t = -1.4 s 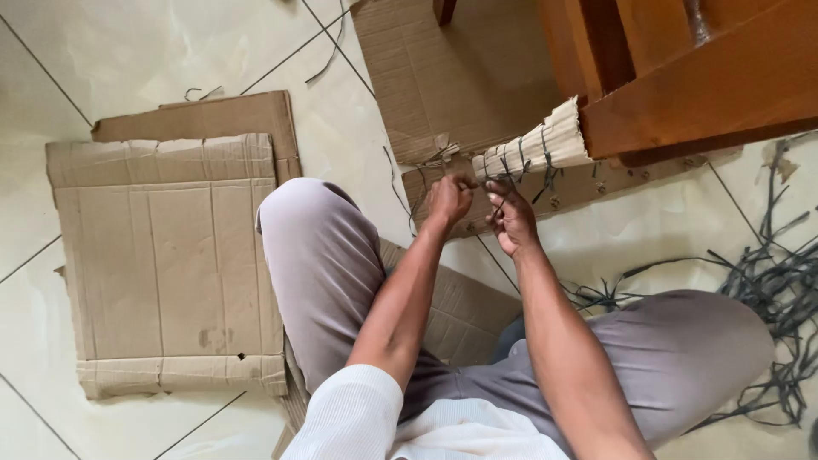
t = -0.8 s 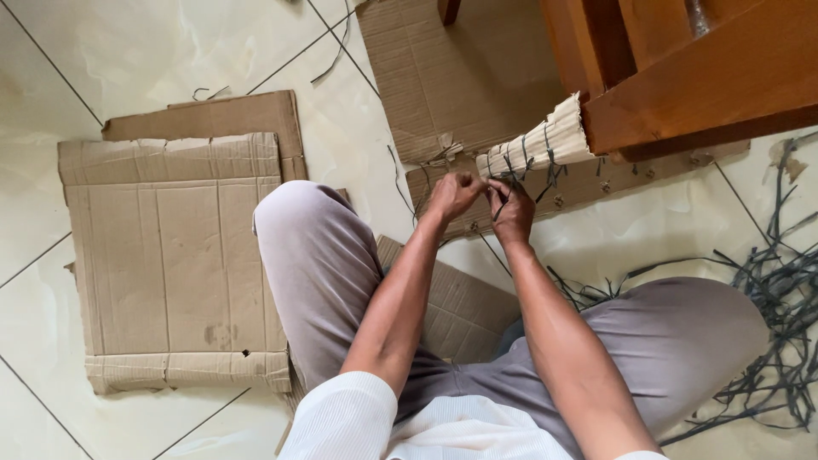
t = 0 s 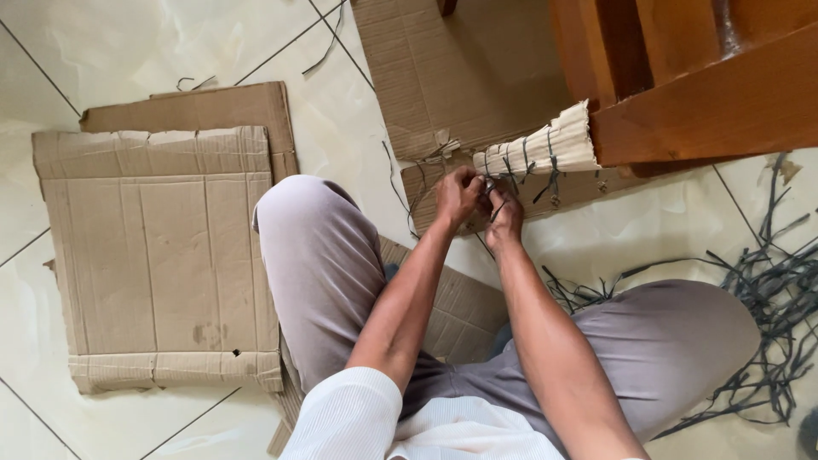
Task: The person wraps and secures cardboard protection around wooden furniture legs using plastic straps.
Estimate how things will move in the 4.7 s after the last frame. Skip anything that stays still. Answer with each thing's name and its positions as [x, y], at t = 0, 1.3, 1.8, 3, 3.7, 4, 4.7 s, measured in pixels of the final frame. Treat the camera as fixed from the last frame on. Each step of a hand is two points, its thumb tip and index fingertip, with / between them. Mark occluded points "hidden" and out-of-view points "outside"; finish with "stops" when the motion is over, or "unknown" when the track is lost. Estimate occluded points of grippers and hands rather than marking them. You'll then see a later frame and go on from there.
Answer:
short black plastic strap: [492, 195] [492, 195] [490, 195] [480, 180] [478, 171] [475, 167] [485, 176]
left hand: [480, 177]/[476, 175] [482, 187]/[480, 181] [479, 176]/[478, 171] [475, 153]/[476, 157] [479, 169]/[475, 167] [475, 167]/[471, 164] [487, 174]/[483, 160]
right hand: [492, 186]/[489, 180] [490, 187]/[489, 179] [485, 185]/[482, 178] [484, 203]/[477, 205] [474, 200]/[474, 198] [472, 202]/[472, 199] [466, 220]/[463, 224]

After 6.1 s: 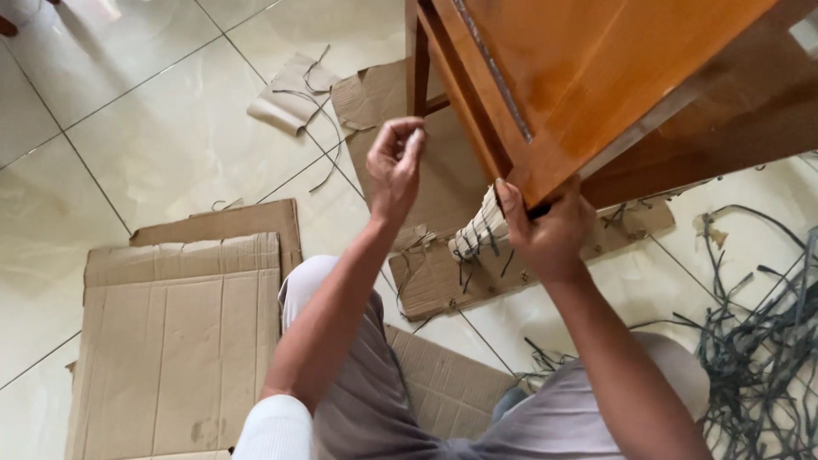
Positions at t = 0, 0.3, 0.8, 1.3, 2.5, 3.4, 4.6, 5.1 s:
varnished wooden chair: [594, 89] [610, 91] [591, 91] [589, 84] [599, 93] [583, 90] [631, 123] [546, 105]
left hand: [420, 135]/[422, 129] [410, 10]/outside outside outside [485, 96]/[451, 51] [489, 236]/[449, 191] [567, 291]/[581, 238] [534, 322]/[539, 286]
right hand: [502, 185]/[535, 169] [511, 194]/[543, 189] [513, 213]/[546, 189] [549, 214]/[570, 188] [745, 161]/[712, 142] [613, 207]/[670, 186] [678, 230]/[658, 213] [548, 303]/[551, 275]

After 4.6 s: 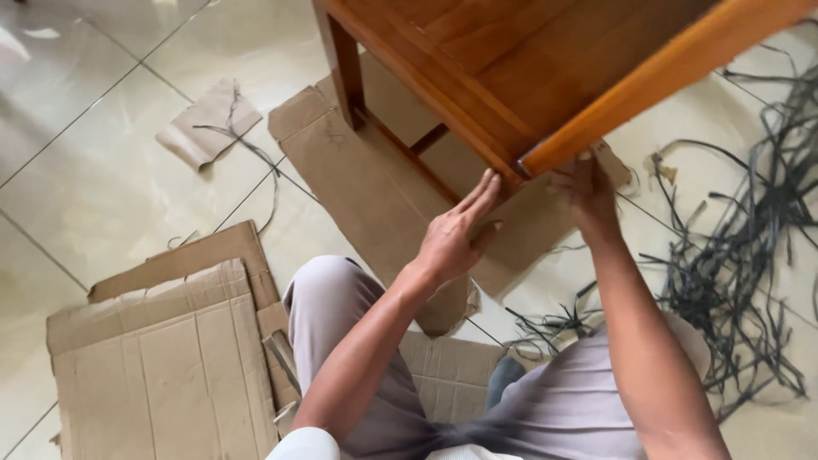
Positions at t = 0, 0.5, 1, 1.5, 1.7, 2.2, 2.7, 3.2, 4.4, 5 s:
varnished wooden chair: [530, 64] [470, 72] stops
wide rolled cardboard sleeve: hidden hidden hidden outside outside outside outside outside [277, 368] [262, 294]
thin cardboard roll: hidden hidden hidden [242, 389] [242, 389] [242, 389] [241, 391] [242, 416] [267, 270] [267, 270]
left hand: [498, 230]/[498, 178] [486, 270]/[483, 236] [452, 278]/[444, 270] [379, 304]/[370, 289] [332, 311]/[322, 270] [265, 364]/[259, 354] [279, 412]/[235, 396] outside [295, 414]/[263, 411] [268, 373]/[240, 348]
right hand: [587, 152]/[571, 142] [491, 248]/[491, 223] [460, 268]/[436, 236] [382, 287]/[333, 258] [360, 293]/[350, 289] [330, 329]/[305, 312] [310, 345]/[305, 336] [358, 329]/[352, 322] [341, 345]/[334, 333] [335, 318]/[330, 303]

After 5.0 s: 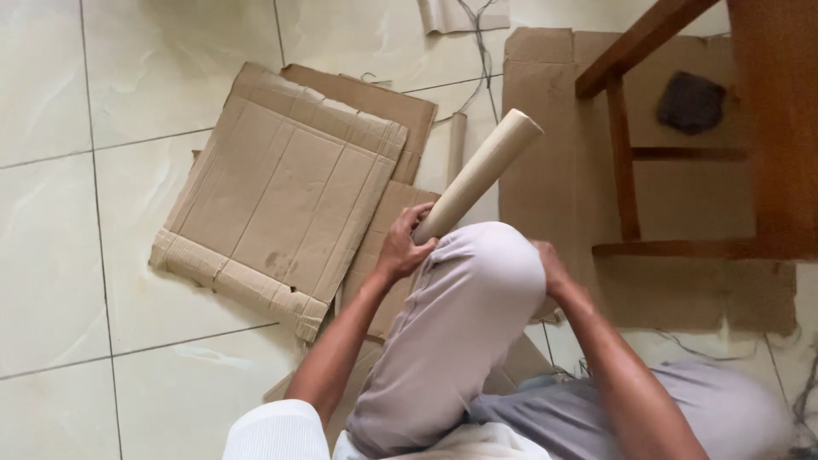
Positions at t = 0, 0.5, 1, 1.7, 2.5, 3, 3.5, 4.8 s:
wide rolled cardboard sleeve: [476, 176] [587, 187] [649, 257] [683, 265] [705, 265] [709, 266] [704, 263] [692, 268]
left hand: [436, 238]/[432, 204] [493, 189]/[528, 155] [658, 269]/[714, 235] [689, 272]/[699, 228] [690, 270]/[720, 212] [689, 274]/[719, 219] [685, 273]/[717, 229] [696, 276]/[720, 258]
right hand: [514, 240]/[511, 226] [651, 224]/[651, 215] [668, 264]/[688, 245] [716, 276]/[760, 256] [713, 262]/[752, 251] [712, 247]/[760, 240] [708, 237]/[741, 233] [700, 235]/[721, 238]

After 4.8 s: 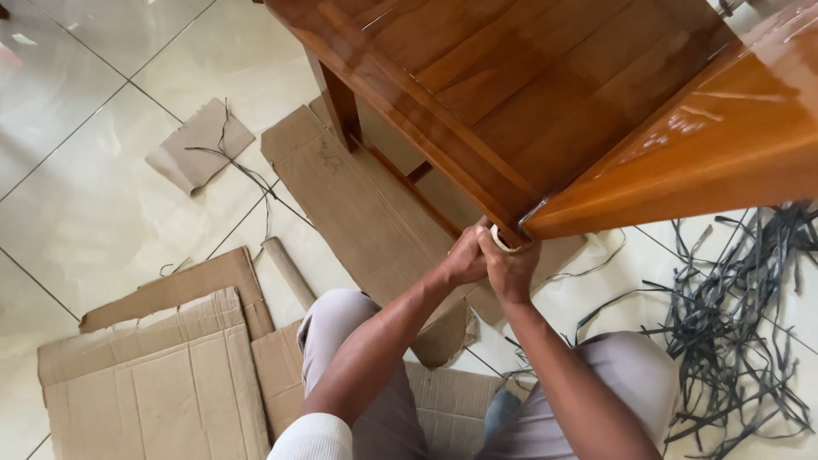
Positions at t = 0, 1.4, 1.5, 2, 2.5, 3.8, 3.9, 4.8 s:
wide rolled cardboard sleeve: [505, 245] [489, 246] [490, 252] [488, 254] [501, 264] [502, 285] [499, 282] [491, 275]
left hand: [512, 251]/[517, 223] [502, 250]/[508, 220] [505, 247]/[506, 211] [506, 233]/[504, 200] [512, 244]/[516, 219] [490, 282]/[473, 210] [483, 281]/[467, 216] [437, 317]/[443, 310]
right hand: [482, 228]/[500, 215] [473, 229]/[489, 213] [471, 230]/[483, 218] [470, 226]/[496, 193] [477, 239]/[491, 221] [472, 267]/[506, 229] [473, 270]/[510, 232] [445, 334]/[467, 314]

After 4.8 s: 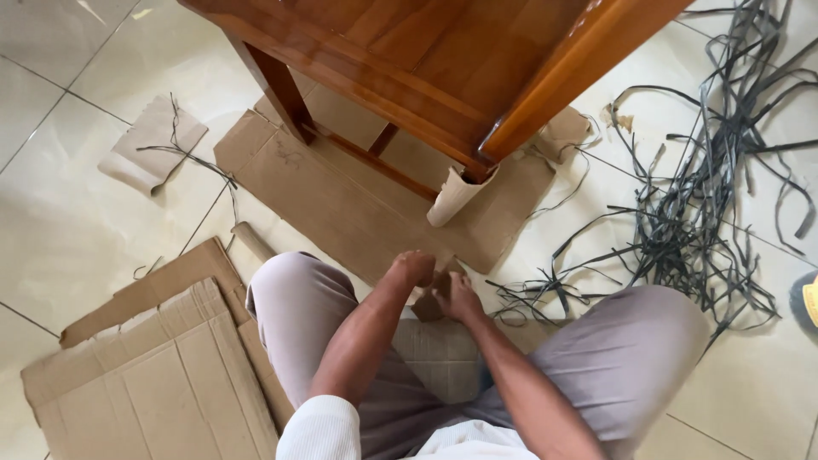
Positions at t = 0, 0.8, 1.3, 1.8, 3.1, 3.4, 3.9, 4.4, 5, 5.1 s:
thin black plastic strap: hidden hidden hidden hidden [490, 270] [490, 270] [490, 270] [504, 288] [514, 284] [516, 283]
large cardboard sheet with torn flap: [386, 179] [384, 178] [382, 174] [381, 166] [376, 166] [371, 169] stops
left hand: [424, 276]/[429, 270] [418, 286]/[440, 267] [416, 299]/[439, 268] [434, 273]/[432, 260] [438, 284]/[442, 279] [439, 277]/[435, 277] [466, 287]/[467, 282] [476, 292]/[478, 286] [480, 297]/[490, 284] [479, 298]/[488, 284]
right hand: [435, 292]/[452, 271] [440, 317]/[451, 311] [438, 323]/[450, 311] [442, 325]/[449, 308] [439, 320]/[450, 312] [432, 315]/[439, 302] [450, 313]/[458, 300] [497, 295]/[512, 285] [496, 291]/[497, 291] [505, 286]/[506, 285]

